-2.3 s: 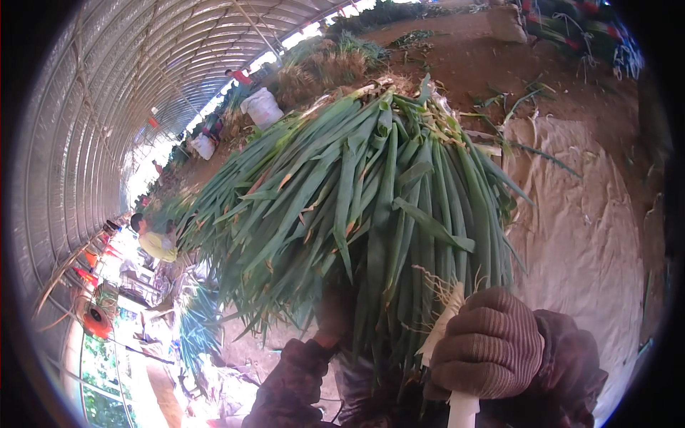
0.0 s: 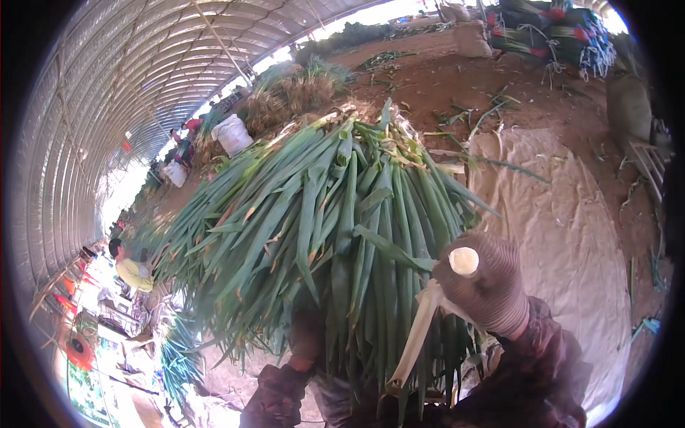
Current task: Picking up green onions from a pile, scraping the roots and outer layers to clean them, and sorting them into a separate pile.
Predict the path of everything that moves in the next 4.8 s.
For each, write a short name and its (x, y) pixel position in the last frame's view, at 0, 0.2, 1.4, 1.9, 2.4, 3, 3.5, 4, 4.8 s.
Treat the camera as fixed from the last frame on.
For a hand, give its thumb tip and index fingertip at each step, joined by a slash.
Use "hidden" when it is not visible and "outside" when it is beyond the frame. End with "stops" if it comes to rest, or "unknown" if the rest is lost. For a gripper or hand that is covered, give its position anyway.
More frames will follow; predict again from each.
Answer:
short white onion stalk piece: (462, 273) (460, 277) (464, 287) (464, 287) (462, 287) (461, 290) (463, 291) (449, 318) (436, 343)
right hand: (436, 285)/(448, 256) (432, 287)/(447, 258) (435, 300)/(448, 265) (431, 302)/(447, 269) (433, 301)/(447, 268) (433, 302)/(447, 268) (428, 307)/(442, 273) (419, 329)/(432, 293) (413, 343)/(423, 313)

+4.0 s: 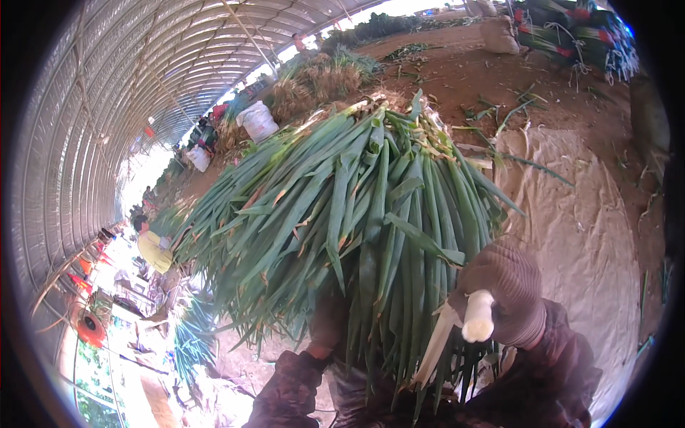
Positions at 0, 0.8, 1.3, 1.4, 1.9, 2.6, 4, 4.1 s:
short white onion stalk piece: (478, 310) (464, 335) (468, 336) (474, 337) (488, 344) (481, 327) (440, 51) (444, 70)
right hand: (448, 321)/(464, 284) (441, 334)/(455, 303) (444, 329)/(459, 300) (443, 331)/(464, 301) (448, 329)/(472, 306) (462, 377)/(483, 369) (515, 207)/(515, 196) (519, 227)/(519, 217)

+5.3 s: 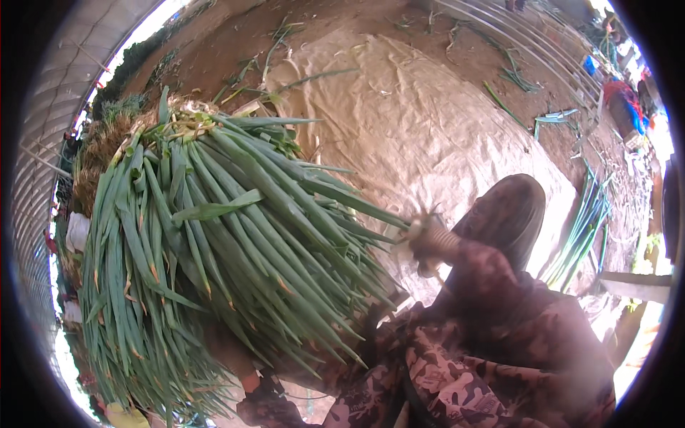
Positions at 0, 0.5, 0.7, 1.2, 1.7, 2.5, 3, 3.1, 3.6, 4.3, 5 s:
air blow gun with hose: (420, 230) (440, 110) (439, 126) (360, 225) (387, 215) (411, 192) (356, 108) (318, 100) (297, 132) (309, 115) (287, 152)
green onion with loose white skin: hidden hidden hidden hidden hidden hidden hidden hidden (236, 155) (337, 149) (382, 169)
left hand: (220, 321)/(213, 311) (276, 394)/(280, 385) (370, 377)/(377, 355) (375, 233)/(385, 226) (423, 235)/(409, 224) (334, 259)/(278, 232) (365, 379)/(357, 336) (313, 403)/(308, 355) (253, 130)/(230, 127) (332, 175)/(311, 155) (231, 207)/(197, 208)
right hand: (413, 246)/(406, 231) (480, 167)/(458, 118) (509, 209)/(489, 135) (507, 338)/(475, 303) (412, 285)/(408, 226) (417, 220)/(412, 219) (355, 150)/(357, 151) (333, 139)/(336, 142) (324, 165)/(313, 156) (332, 150)/(322, 148) (312, 183)/(305, 175)

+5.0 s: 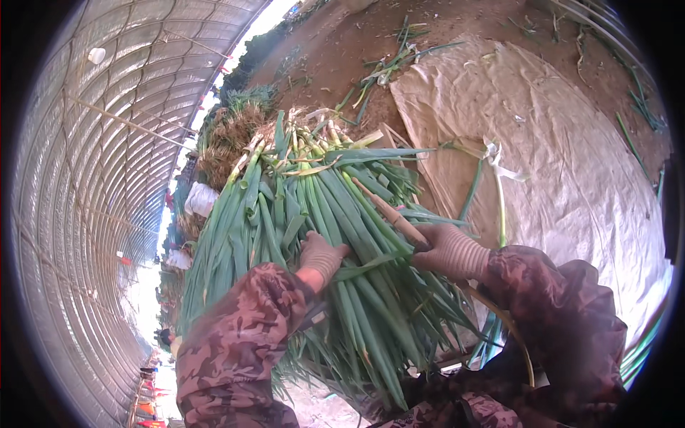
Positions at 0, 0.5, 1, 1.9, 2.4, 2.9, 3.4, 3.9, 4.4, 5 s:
air blow gun with hose: (398, 220) (405, 209) (385, 261) (393, 318) (355, 276) (355, 276) (353, 255) (342, 225) (392, 228) (374, 301)
thick green onion: (311, 198) (300, 217) (335, 279) (339, 289) (333, 289) (335, 294) (336, 294) (327, 287) (361, 289) (497, 286)
slender green onion: hidden (289, 219) (322, 260) (322, 274) stops
left hand: (343, 247)/(312, 238) (300, 310)/(291, 282) (345, 411)/(346, 396) (354, 306)/(346, 297) (354, 307)/(348, 296) (353, 308)/(349, 294) (355, 308)/(353, 293) (352, 312)/(349, 296) (379, 313)/(378, 293) (352, 293)/(332, 290)
right hand: (414, 261)/(413, 244) (419, 249)/(422, 234) (411, 301)/(406, 264) (424, 347)/(417, 316) (382, 296)/(383, 279) (389, 303)/(378, 275) (380, 281)/(371, 256) (365, 247)/(367, 232) (421, 264)/(414, 230) (416, 329)/(402, 299)

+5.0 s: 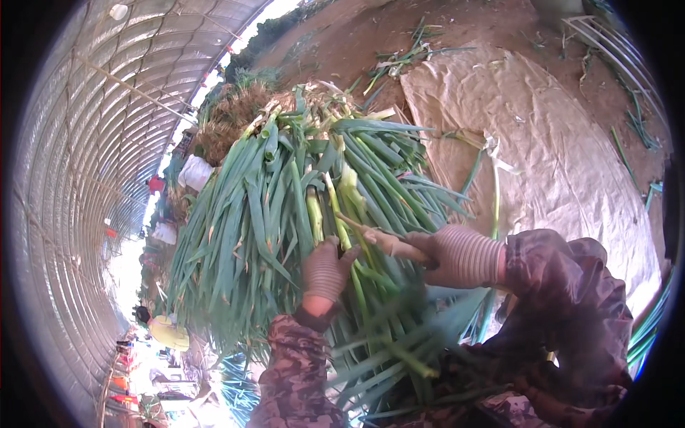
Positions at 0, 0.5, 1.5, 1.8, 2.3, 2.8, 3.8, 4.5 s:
air blow gun with hose: (387, 244) (391, 274) (379, 239) (369, 231) (358, 200) (361, 192) (386, 216) (393, 232)
slender green onion: (340, 228) (341, 225) (342, 224) (344, 225) (344, 223) (349, 226) (479, 295) (479, 295)
left hand: (358, 249)/(338, 246) (360, 248)/(342, 243) (366, 247)/(348, 241) (368, 251)/(348, 241) (367, 248)/(349, 240) (374, 257)/(357, 246) (360, 213)/(340, 207) (353, 215)/(343, 211)
right hand: (428, 272)/(414, 245) (430, 298)/(424, 266) (411, 266)/(404, 241) (400, 255)/(399, 234) (380, 225)/(383, 208) (384, 215)/(386, 205) (420, 245)/(415, 223) (426, 260)/(417, 230)

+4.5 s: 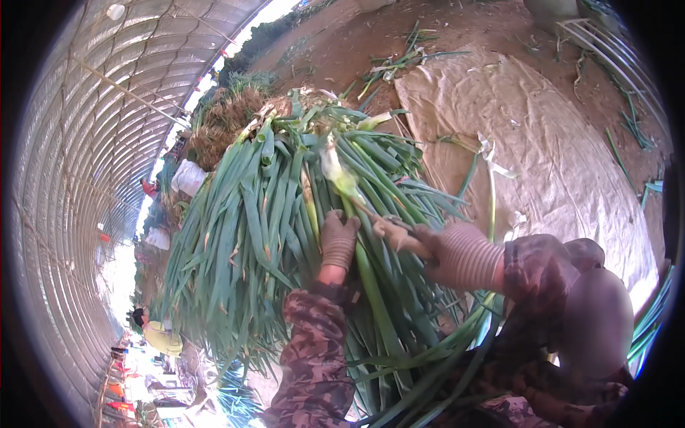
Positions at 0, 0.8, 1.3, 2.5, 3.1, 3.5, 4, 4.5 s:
air blow gun with hose: (397, 236) (371, 201) (354, 170) (368, 215) (384, 211) (394, 203) (400, 241) (389, 219)
long green onion: (358, 246) (363, 239) (362, 231) (395, 237) stops
green onion with yellowish sheath: (312, 217) (312, 217) (312, 217) (315, 216) (323, 217) (358, 198) (354, 221) (354, 219)
left hand: (354, 218)/(344, 214) (368, 213)/(350, 217) (368, 218)/(351, 217) (334, 230)/(325, 227) (331, 235)/(317, 228) (367, 198)/(348, 195) (329, 224)/(329, 216) (350, 227)/(326, 214)
right hand: (431, 264)/(421, 234) (397, 226)/(390, 212) (375, 197)/(360, 177) (402, 242)/(398, 225) (421, 244)/(409, 216) (429, 235)/(418, 206) (435, 271)/(430, 243) (419, 247)/(420, 228)

